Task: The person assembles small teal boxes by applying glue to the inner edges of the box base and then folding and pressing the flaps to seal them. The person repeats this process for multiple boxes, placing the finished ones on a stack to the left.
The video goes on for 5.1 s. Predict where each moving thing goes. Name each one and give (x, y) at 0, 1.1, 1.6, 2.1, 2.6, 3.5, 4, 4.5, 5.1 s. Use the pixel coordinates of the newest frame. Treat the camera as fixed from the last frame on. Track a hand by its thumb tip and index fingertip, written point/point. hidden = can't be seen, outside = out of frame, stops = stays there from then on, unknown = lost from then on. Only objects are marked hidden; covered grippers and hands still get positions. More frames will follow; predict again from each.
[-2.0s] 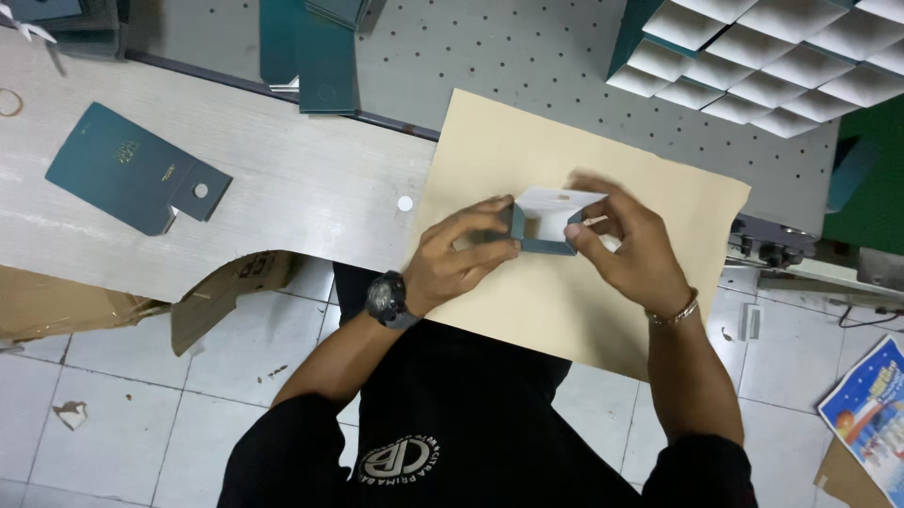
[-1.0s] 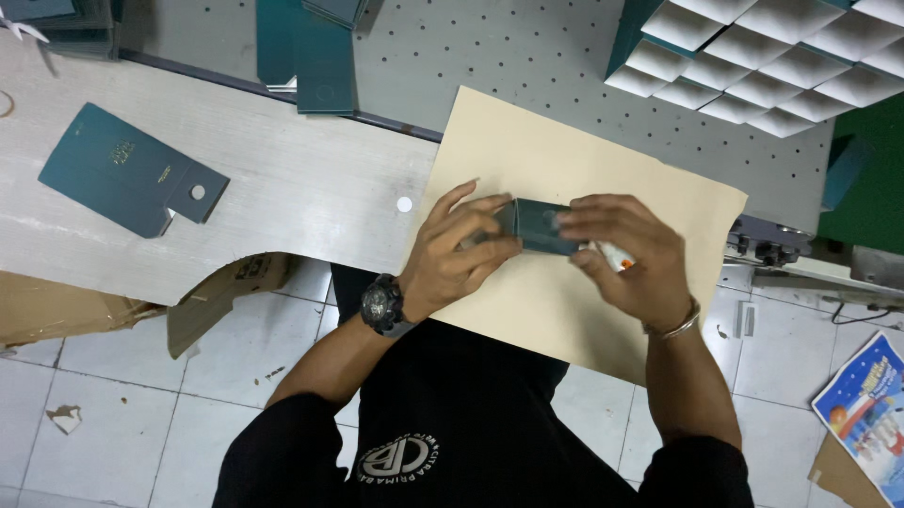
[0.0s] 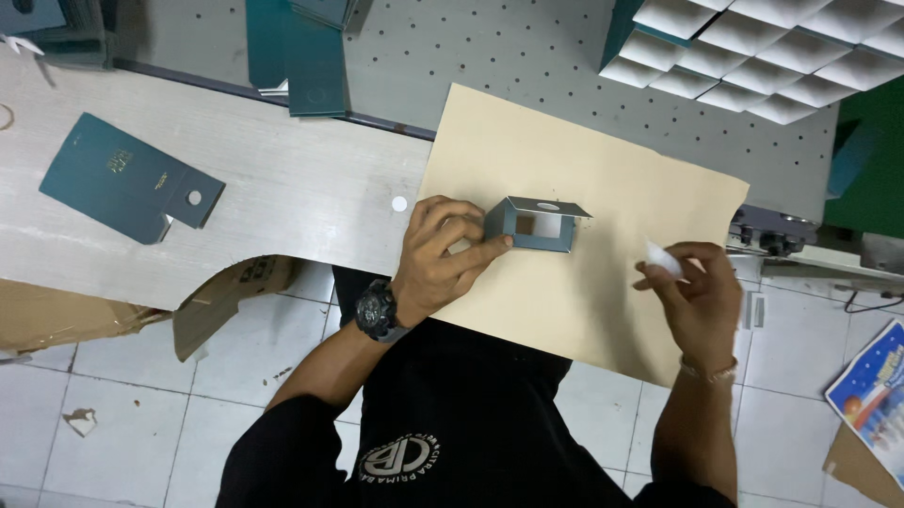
small white glue bottle: (662, 260) (577, 245) (587, 234) (597, 255) (622, 263) (634, 251) (637, 249) (650, 242) (606, 240)
right hand: (647, 268)/(670, 255) (579, 244)/(581, 242) (580, 231)/(588, 223) (594, 254)/(598, 247) (607, 264)/(624, 254) (626, 255)/(641, 248) (632, 245)/(645, 243) (641, 247)/(658, 235) (612, 223)/(568, 199)

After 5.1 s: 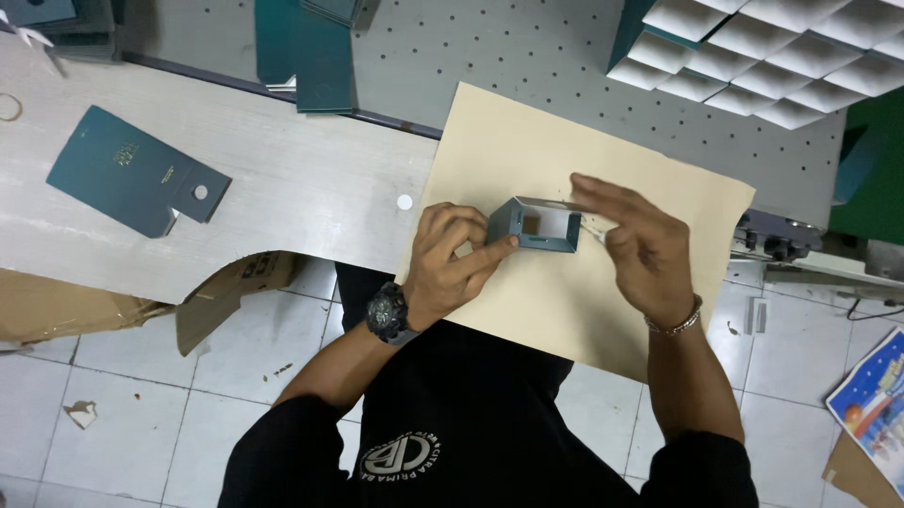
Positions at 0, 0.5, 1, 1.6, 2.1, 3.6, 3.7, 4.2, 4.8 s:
teal cardboard box: (538, 224) (536, 223) (538, 223) (537, 224) (537, 224) (537, 224) (537, 225) (520, 220) (485, 189)
left hand: (505, 244)/(517, 246) (511, 247)/(518, 243) (513, 246)/(511, 240) (516, 249)/(521, 244) (514, 248)/(525, 247) (526, 249)/(536, 247) (525, 249)/(535, 249) (503, 242)/(510, 231) (442, 206)/(427, 185)
right hand: (621, 226)/(576, 202) (559, 244)/(550, 234) (555, 239)/(546, 233) (553, 242)/(546, 236) (549, 257)/(556, 249) (548, 251)/(564, 236) (548, 251)/(567, 241) (534, 253)/(585, 191) (523, 268)/(561, 223)

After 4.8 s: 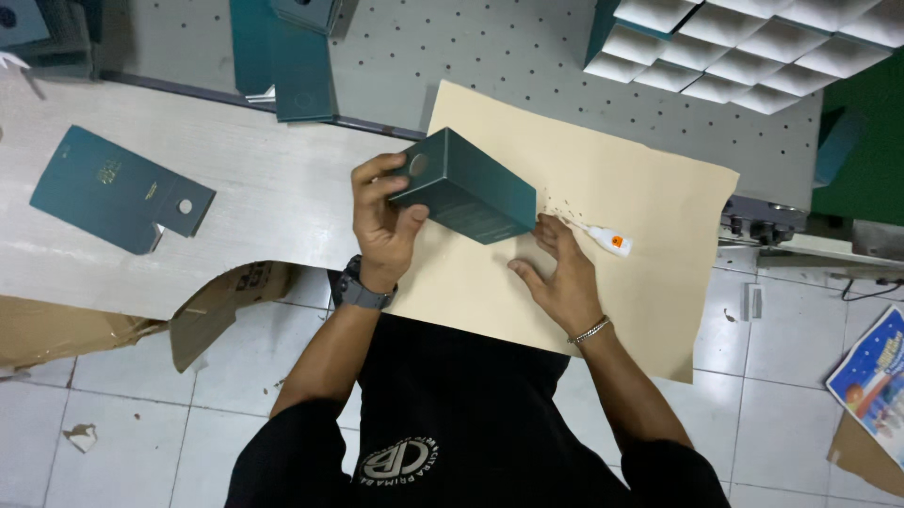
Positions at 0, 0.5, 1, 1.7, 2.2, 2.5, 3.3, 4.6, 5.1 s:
teal cardboard box: (466, 186) (509, 200) outside outside hidden hidden hidden hidden hidden
teal cardboard box: (281, 55) (281, 55) (281, 55) (281, 55) (278, 43) (269, 64) (535, 211) (516, 215) (517, 214)
left hand: (422, 204)/(405, 184) (454, 206)/(434, 182) (472, 192)/(464, 149) (441, 187)/(441, 158) (350, 82)/(260, 53) (325, 101)/(252, 69) (514, 300)/(482, 206) (514, 250)/(500, 212) (504, 245)/(504, 232)
right hand: (510, 263)/(545, 217) (559, 263)/(555, 247) outside/(848, 7) outside (676, 101)/(681, 73) (626, 160)/(629, 138) (527, 232)/(544, 192) (520, 259)/(545, 227) (521, 242)/(529, 234)

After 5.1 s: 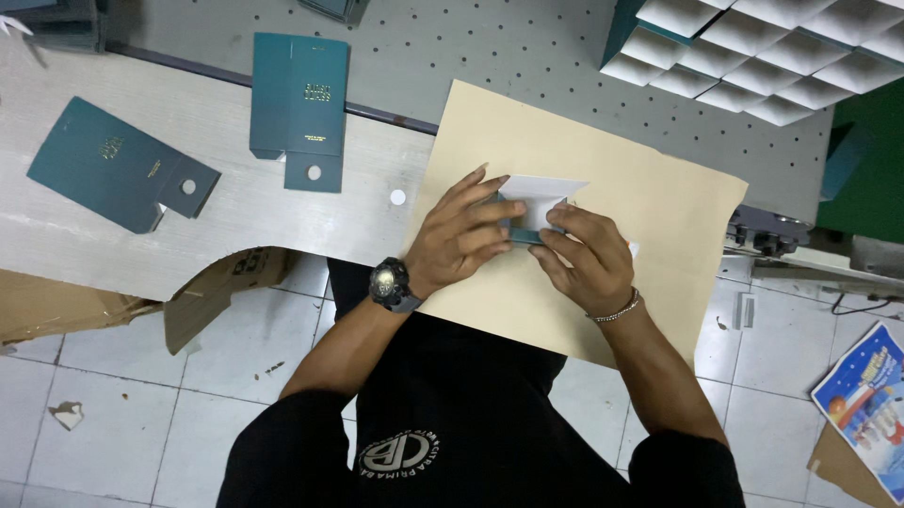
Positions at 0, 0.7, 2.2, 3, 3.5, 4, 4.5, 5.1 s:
small white glue bottle: (633, 250) hidden (622, 244) (584, 239) (576, 242) (572, 244) (581, 247) (604, 258)
left hand: (517, 244)/(518, 230) (500, 240)/(509, 236) stops
right hand: (532, 242)/(541, 233) (537, 248)/(553, 235) (615, 250)/(628, 236) (578, 239)/(582, 228) (577, 237)/(573, 231) (573, 239)/(568, 234) (582, 247)/(581, 237) (604, 251)/(601, 243)

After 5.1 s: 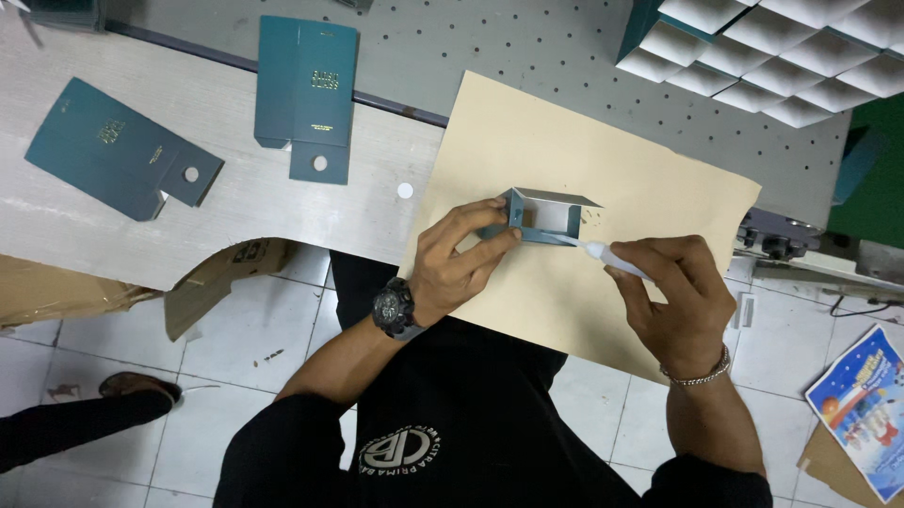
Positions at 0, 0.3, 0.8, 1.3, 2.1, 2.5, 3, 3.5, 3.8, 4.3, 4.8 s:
small white glue bottle: (617, 260) (618, 262) (657, 255) (647, 245) (628, 240) (622, 233) hidden hidden hidden hidden hidden
right hand: (617, 253)/(615, 245) (622, 256)/(619, 251) (651, 251)/(663, 245) (644, 240)/(651, 235) (617, 241)/(626, 229) (646, 199)/(616, 168) (567, 236)/(557, 222) (565, 233)/(554, 224) stops

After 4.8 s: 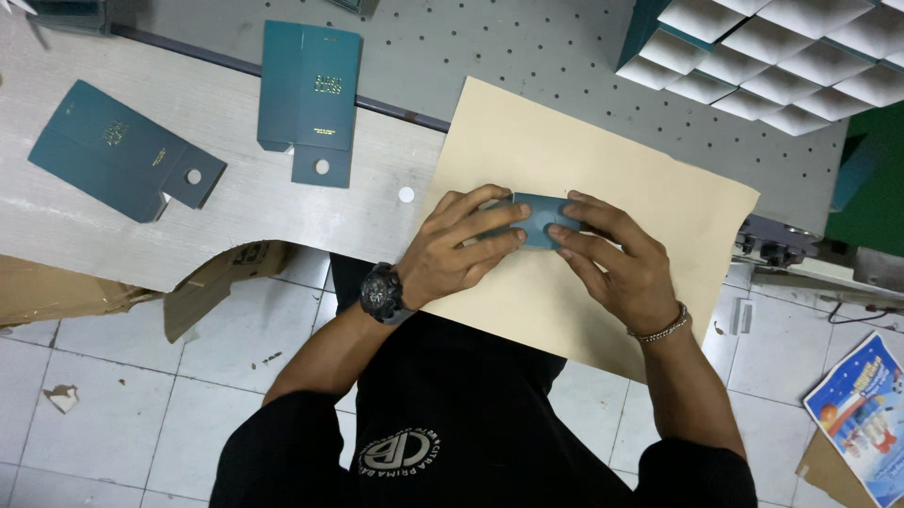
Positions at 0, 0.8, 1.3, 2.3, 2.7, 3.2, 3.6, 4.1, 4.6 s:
teal cardboard box: (540, 222) (540, 221) (539, 222) (538, 221) (539, 220) (539, 222) (543, 217) (522, 171) (548, 209)
left hand: (518, 242)/(528, 241) (521, 245)/(534, 244) (520, 242)/(535, 243) (518, 245)/(535, 242) (518, 243)/(534, 242) (519, 245)/(532, 242) (518, 239)/(520, 225) (479, 161)/(468, 135) (487, 192)/(486, 142)
right hand: (560, 241)/(551, 233) (551, 247)/(561, 235) (552, 246)/(557, 234) (528, 260)/(549, 219) (518, 255)/(538, 218) (535, 250)/(553, 230) (554, 246)/(582, 211) (541, 256)/(548, 246) (573, 274)/(575, 267)

